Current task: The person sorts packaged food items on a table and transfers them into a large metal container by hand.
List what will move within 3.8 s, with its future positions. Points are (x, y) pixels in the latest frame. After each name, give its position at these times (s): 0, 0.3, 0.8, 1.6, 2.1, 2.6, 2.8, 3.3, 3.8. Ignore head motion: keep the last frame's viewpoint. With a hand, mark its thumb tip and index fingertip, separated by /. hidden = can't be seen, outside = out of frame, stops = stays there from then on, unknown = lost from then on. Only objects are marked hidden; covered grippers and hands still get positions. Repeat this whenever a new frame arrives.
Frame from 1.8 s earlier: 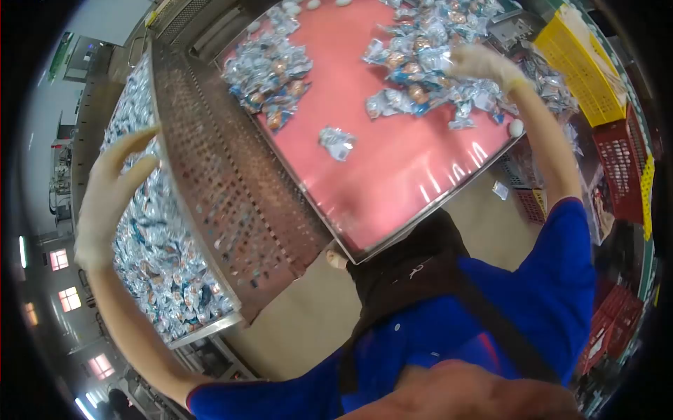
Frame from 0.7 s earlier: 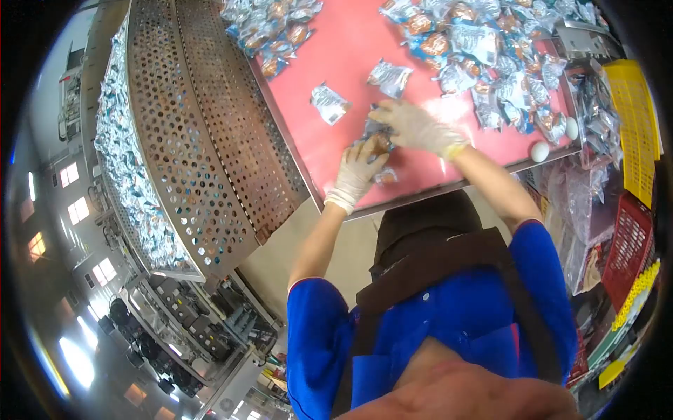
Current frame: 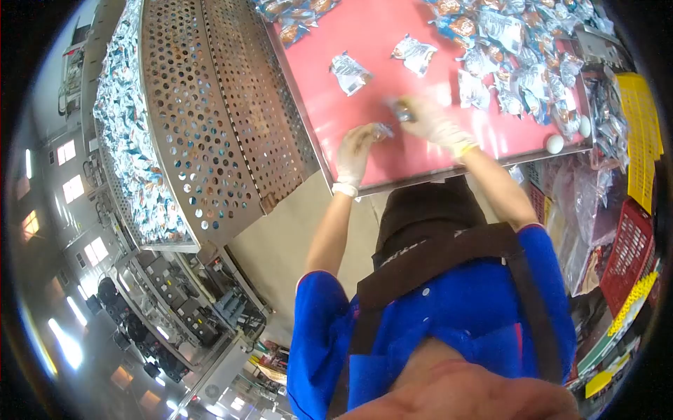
silver and blue food packet: (381, 131) (410, 127) (407, 117) (445, 120) (455, 136) (443, 152) (447, 160) (494, 167) (529, 148)
silver and blue food packet: (400, 109) (450, 118) (447, 114) (439, 114) stops
left hand: (372, 139)/(368, 126) (406, 125)/(395, 119) (410, 127)/(400, 111) (429, 127)/(430, 116) (439, 132)/(441, 118) (437, 129)/(442, 130) (444, 140)/(449, 137) (498, 141)/(498, 145) (519, 124)/(521, 126)
right hand: (406, 121)/(403, 103) (463, 136)/(472, 120) (454, 140)/(447, 115) (450, 147)/(451, 118) (457, 118)/(460, 112) (455, 130)/(460, 128) (456, 145)/(461, 140) (513, 157)/(517, 155) (542, 157)/(546, 144)

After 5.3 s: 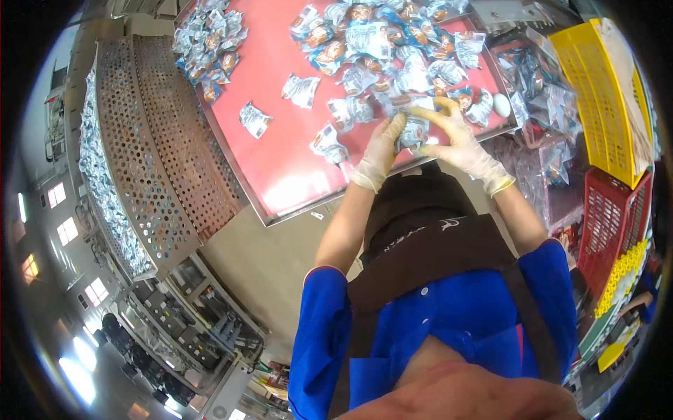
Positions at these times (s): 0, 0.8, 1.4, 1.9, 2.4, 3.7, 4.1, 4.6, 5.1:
silver and blue food packet: (413, 131) (425, 133) (382, 126) hidden hidden hidden hidden hidden hidden
silver and blue food packet: (329, 145) (329, 145) (329, 145) (320, 138) (305, 154) hidden hidden hidden hidden
bunch of silver food packets: hidden hidden hidden (339, 120) (327, 145) (322, 146) (324, 147) (321, 154) (227, 162)
left hand: (401, 116)/(413, 116) (409, 126)/(417, 123) (372, 133)/(378, 128) (350, 148)/(336, 124) (319, 173)/(314, 146) (313, 178)/(282, 170) (325, 167)/(312, 149) (319, 176)/(310, 153) (237, 189)/(204, 169)
right hand: (424, 152)/(417, 114) (428, 145)/(427, 121) (405, 133)/(409, 110) (374, 104)/(360, 97) (378, 132)/(359, 116) (381, 141)/(360, 117) (360, 146)/(331, 130) (350, 156)/(324, 142) (274, 147)/(228, 139)

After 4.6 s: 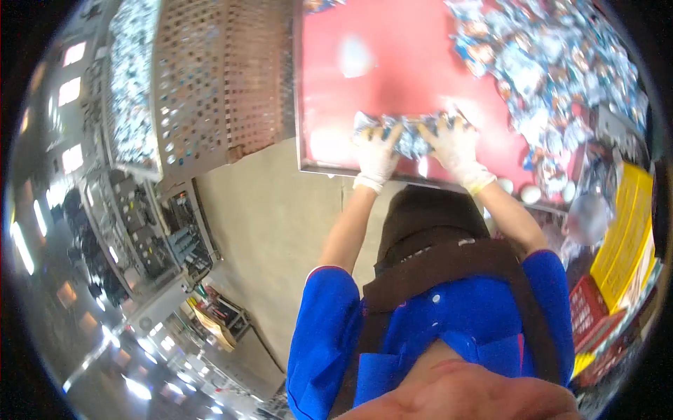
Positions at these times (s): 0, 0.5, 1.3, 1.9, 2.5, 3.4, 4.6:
bunch of silver food packets: (410, 133) (353, 92) (85, 147) (140, 153) (140, 154) hidden hidden
left hand: (393, 151)/(401, 126) (338, 129)/(325, 84) (90, 154)/(77, 144) (147, 161)/(139, 139) (149, 177)/(135, 142) (260, 72)/outside (457, 63)/(466, 48)
right hand: (434, 152)/(421, 125) (414, 112)/(379, 69) (88, 153)/(82, 130) (145, 176)/(136, 145) (164, 195)/(140, 147) (504, 75)/(520, 56) (489, 107)/(493, 93)

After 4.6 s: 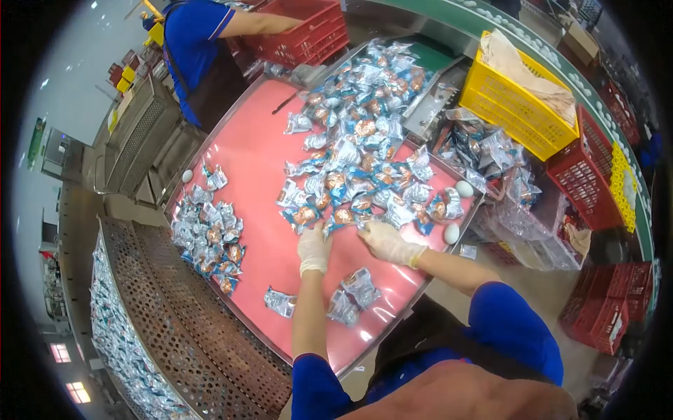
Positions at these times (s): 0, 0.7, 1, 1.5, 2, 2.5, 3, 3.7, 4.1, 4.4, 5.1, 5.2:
bunch of silver food packets: (353, 296) (355, 294) (359, 295) (359, 295) (352, 297) (350, 297) (349, 298) (355, 293) (349, 306) (343, 306) outside outside
blue and orange food packet: (308, 218) (309, 329) (321, 322) (332, 318) (325, 320) (334, 321) (327, 324) hidden hidden hidden hidden hidden
blue and orange food packet: (343, 218) (343, 218) (343, 218) (343, 218) (343, 218) (343, 218) (324, 242) hidden hidden hidden hidden hidden
left hand: (329, 240)/(322, 225) (295, 330)/(294, 316) (316, 326)/(313, 316) (335, 326)/(326, 321) (342, 331)/(317, 319) (340, 332)/(334, 324) (347, 334)/(316, 329) (365, 319)/(354, 301) (352, 327)/(348, 311) (345, 327)/(336, 308) outside outside
right hand: (368, 240)/(360, 230) (388, 293)/(374, 286) (389, 277)/(373, 268) (399, 261)/(385, 259) (391, 298)/(373, 284) (380, 293)/(356, 287) (330, 247)/(324, 240) (391, 280)/(370, 272) (367, 300)/(355, 297) (366, 304)/(346, 298) outside outside

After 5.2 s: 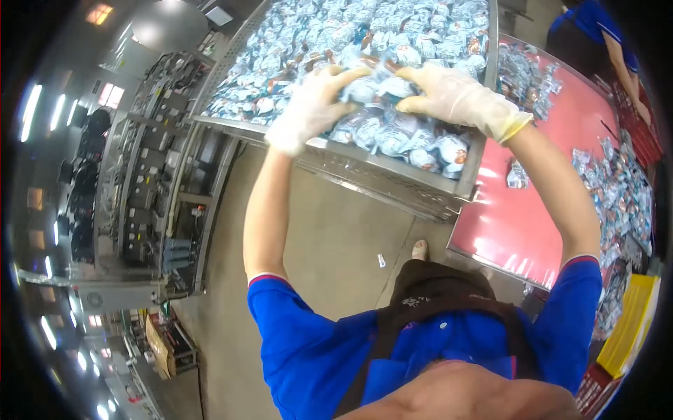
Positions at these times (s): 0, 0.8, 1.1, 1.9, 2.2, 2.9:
heap of silver food packets: (621, 200) (621, 200) (621, 200) (611, 196) (589, 204) (554, 204)
left hand: (354, 106)/(369, 72) (367, 68)/(370, 61) (612, 60)/(587, 35) (629, 183)/(629, 170) (613, 179)/(608, 167) (548, 206)/(545, 176)
right hand: (403, 106)/(401, 76) (509, 142)/(518, 92) (619, 193)/(623, 187) (636, 208)/(643, 203) (624, 199)/(628, 194) (585, 244)/(593, 219)

